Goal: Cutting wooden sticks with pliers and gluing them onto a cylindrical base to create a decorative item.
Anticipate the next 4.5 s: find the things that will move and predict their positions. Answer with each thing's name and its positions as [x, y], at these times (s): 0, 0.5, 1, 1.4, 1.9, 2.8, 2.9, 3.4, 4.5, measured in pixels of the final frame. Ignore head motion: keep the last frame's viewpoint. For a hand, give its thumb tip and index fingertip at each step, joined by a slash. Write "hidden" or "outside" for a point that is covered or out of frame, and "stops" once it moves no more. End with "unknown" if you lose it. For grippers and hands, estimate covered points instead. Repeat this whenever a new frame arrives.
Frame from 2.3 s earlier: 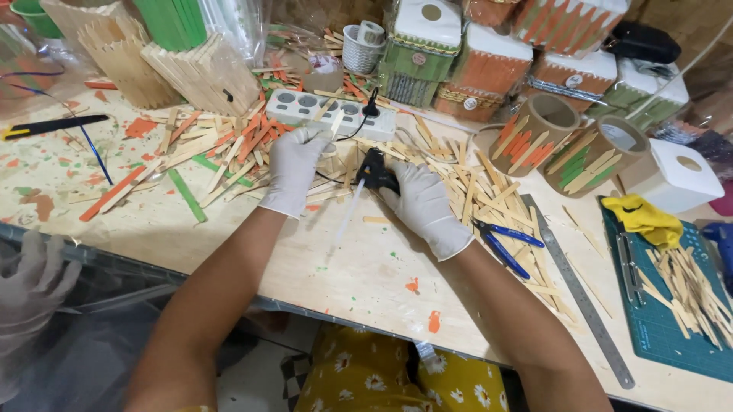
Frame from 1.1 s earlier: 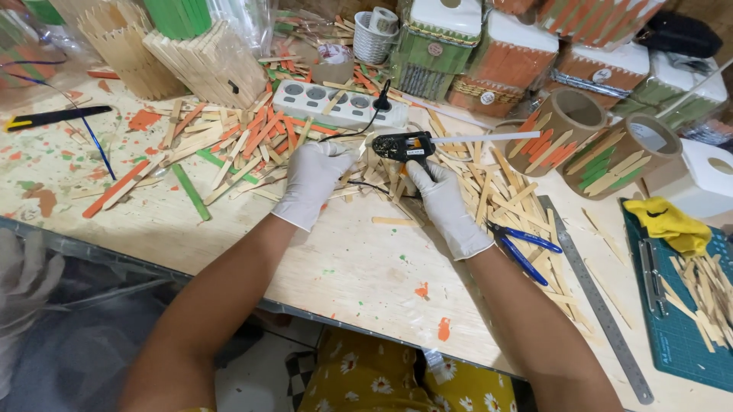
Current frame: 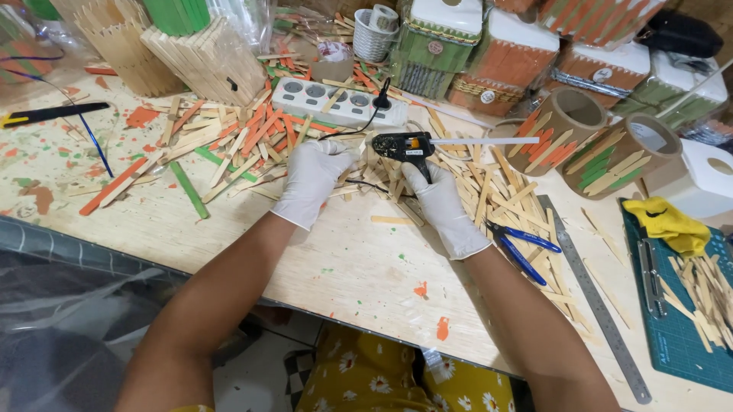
black hot glue gun: [404, 149] [401, 151] [381, 168] [380, 176] stops
cardboard cylinder with green sticks: [620, 157] [620, 157] [620, 157] [620, 157] [620, 157] [620, 157] [622, 158] [627, 162] [636, 166]
short green wooden stick piece: [362, 148] [360, 149] [352, 133] [379, 129] [522, 171] [668, 193] [664, 188] [667, 182] [656, 183]
left hand: [360, 158]/[355, 149] [357, 158]/[354, 149] [348, 145]/[343, 139] [376, 138]/[373, 136] [501, 180]/[498, 189] [619, 162]/[667, 143] [635, 158]/[647, 155] [647, 154]/[669, 147] [690, 141]/[673, 142]
right hand: [397, 165]/[400, 173] [389, 168]/[396, 175] [387, 189]/[394, 163] [405, 160]/[402, 153] [512, 189]/[511, 184] [655, 203]/[662, 201] [647, 194]/[658, 193] [655, 189]/[664, 187] [648, 194]/[664, 191]

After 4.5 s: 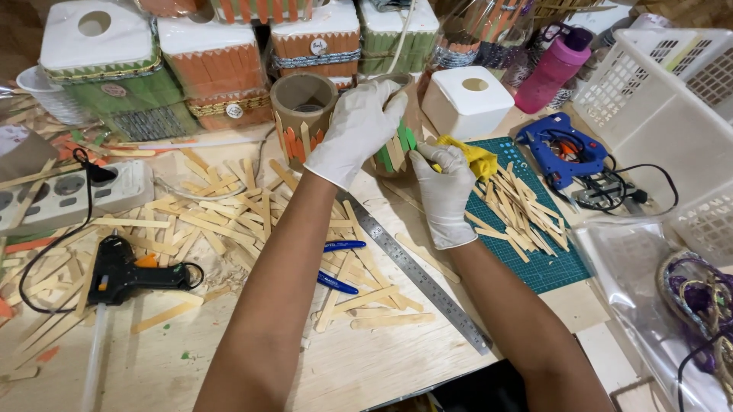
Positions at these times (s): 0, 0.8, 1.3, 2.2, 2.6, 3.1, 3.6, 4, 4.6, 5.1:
left hand: [401, 95]/[399, 97] [399, 102]/[397, 94] [392, 101]/[370, 112] [399, 100]/[403, 104] [404, 97]/[404, 100] [409, 115]/[402, 98] [411, 130]/[403, 98] [407, 132]/[402, 104] [413, 139]/[408, 110] [418, 126]/[409, 107]
right hand: [411, 153]/[421, 144] [410, 153]/[419, 144] [413, 150]/[419, 144] [411, 150]/[420, 141] [410, 149]/[419, 142] [410, 149]/[420, 142] [411, 153]/[420, 146] [416, 150]/[420, 147] [409, 154]/[418, 152] [422, 150]/[432, 159]

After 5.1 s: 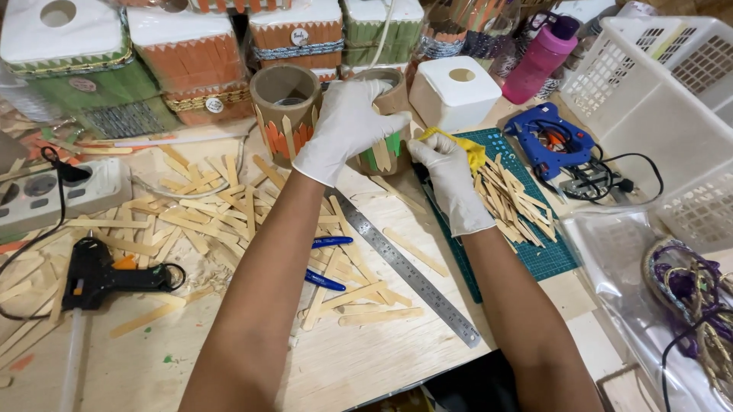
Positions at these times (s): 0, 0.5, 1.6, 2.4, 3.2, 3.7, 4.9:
black hot glue gun: [100, 276] [100, 276] [100, 276] [100, 276] [100, 276] [99, 275] [155, 155]
cardboard cylinder with green sticks: [380, 122] [385, 124] [374, 107] stops
short green wooden stick piece: [397, 144] [398, 150] hidden hidden [371, 134] stops
left hand: [404, 119]/[394, 99] [406, 136]/[402, 102] [376, 127]/[412, 66] [363, 115]/[369, 23] [30, 387]/[38, 373] [210, 411]/[219, 411] [121, 292]/[118, 279]
right hand: [410, 143]/[420, 152] [400, 147]/[416, 157] [421, 138]/[421, 147] [414, 142]/[419, 154] [168, 311]/[164, 277] [135, 290]/[152, 271] [175, 179]/[171, 179]

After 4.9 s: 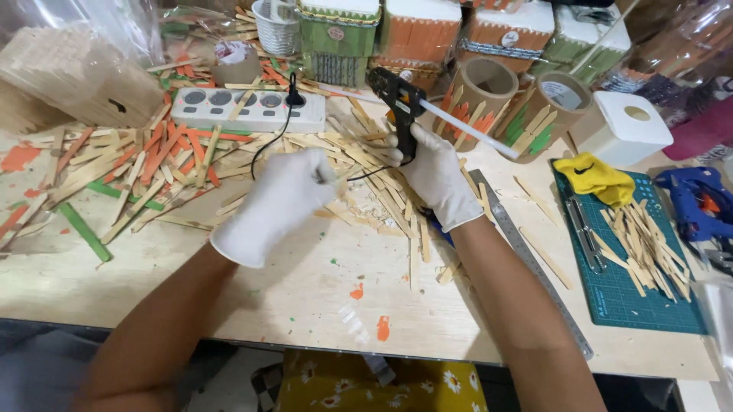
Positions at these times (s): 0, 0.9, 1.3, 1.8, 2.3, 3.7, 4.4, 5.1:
black hot glue gun: [399, 101] [359, 144] [360, 144] [360, 144] [359, 145] [325, 178] [317, 188] [317, 188]
short green wooden stick piece: hidden [304, 145] [307, 146] [307, 146] [308, 147] [268, 112] [343, 153] [491, 205]
left hand: [332, 196]/[332, 185] [296, 149]/[293, 141] [293, 149]/[291, 140] [296, 150]/[293, 139] [297, 151]/[295, 139] [262, 122]/[256, 111] [328, 149]/[332, 141] [509, 185]/[489, 182]
right hand: [408, 123]/[397, 122] [353, 165]/[360, 161] [354, 165]/[360, 161] [356, 166]/[362, 161] [355, 169]/[361, 163] [334, 196]/[332, 167] [382, 161]/[377, 161] [477, 218]/[488, 201]

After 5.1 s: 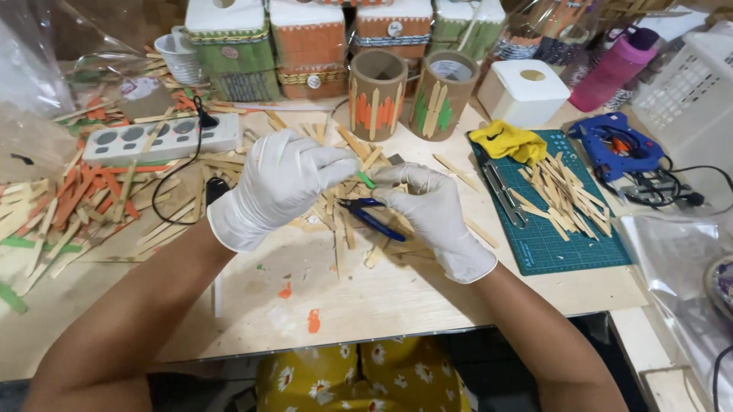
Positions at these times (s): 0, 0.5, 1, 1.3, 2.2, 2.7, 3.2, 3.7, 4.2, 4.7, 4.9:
cardboard cylinder with green sticks: [442, 96] [442, 96] [448, 97] [459, 105] [455, 111] stops
short green wooden stick piece: [448, 117] [448, 117] [465, 116] [475, 116] [468, 119] stops
short green wooden stick piece: [365, 179] [430, 164] [495, 105] [486, 117] [474, 120] [474, 121] [475, 125] stops
left hand: [366, 156]/[349, 157] [431, 93]/[459, 90] [476, 101]/[448, 87] [488, 82]/[462, 90] [463, 72]/[458, 79] [468, 90]/[461, 86] [472, 98]/[465, 85] [481, 89]/[471, 83] [481, 111]/[468, 88] [483, 90]/[473, 83] [481, 72]/[474, 82]
right hand: [364, 195]/[371, 177] [426, 183]/[430, 167] [487, 122]/[492, 116] [484, 130]/[490, 121] [474, 136]/[482, 122] [471, 137]/[482, 126] [471, 142]/[482, 132] stops

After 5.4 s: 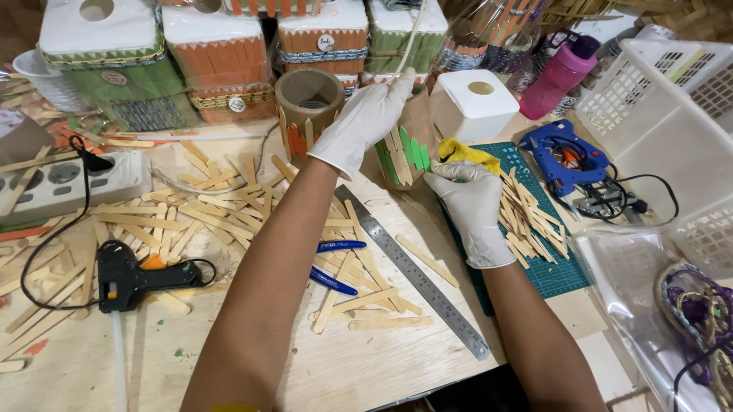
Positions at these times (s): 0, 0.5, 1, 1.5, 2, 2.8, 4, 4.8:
cardboard cylinder with green sticks: [404, 138] [407, 138] [409, 139] [407, 140] [410, 139] [407, 141] [413, 147] [413, 151]
short green wooden stick piece: [418, 154] [421, 161] [422, 156] [423, 152] [426, 162] [421, 164] [422, 177] [421, 175]
short green wooden stick piece: [425, 158] [428, 163] [428, 158] [431, 155] [432, 162] [427, 165] [428, 179] [427, 177]
left hand: [409, 71]/[398, 113] [433, 148]/[420, 112] [440, 115]/[421, 114] [429, 108]/[419, 113] [427, 146]/[418, 116] [423, 151]/[417, 117] [440, 162]/[435, 123] [440, 127]/[426, 146]
right hand: [424, 174]/[432, 165] [423, 173]/[435, 167] [425, 172]/[436, 165] [427, 175]/[437, 164] [428, 174]/[438, 164] [428, 180]/[437, 172] [428, 173]/[440, 178] [418, 183]/[435, 183]

